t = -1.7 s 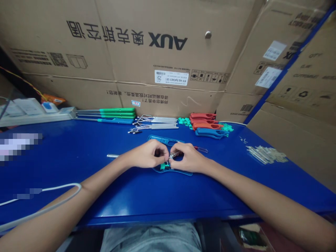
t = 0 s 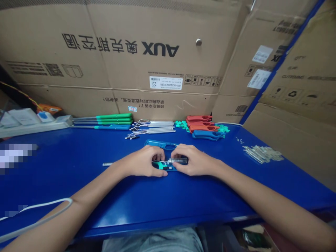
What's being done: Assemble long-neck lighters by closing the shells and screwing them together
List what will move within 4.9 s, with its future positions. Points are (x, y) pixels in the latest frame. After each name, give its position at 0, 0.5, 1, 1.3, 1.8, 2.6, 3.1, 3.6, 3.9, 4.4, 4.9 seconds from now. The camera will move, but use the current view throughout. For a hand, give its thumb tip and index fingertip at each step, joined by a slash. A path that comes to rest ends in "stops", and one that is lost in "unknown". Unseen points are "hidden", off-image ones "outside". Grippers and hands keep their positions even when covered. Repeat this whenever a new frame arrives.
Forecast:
left hand: (168, 175)/(163, 165) (167, 171)/(163, 163) (167, 171)/(165, 160) (167, 172)/(162, 161) (166, 171)/(164, 163) (166, 169)/(163, 161) (166, 169)/(164, 162) (166, 169)/(165, 162) (166, 169)/(167, 163) (166, 168)/(167, 162) (169, 159)/(168, 161)

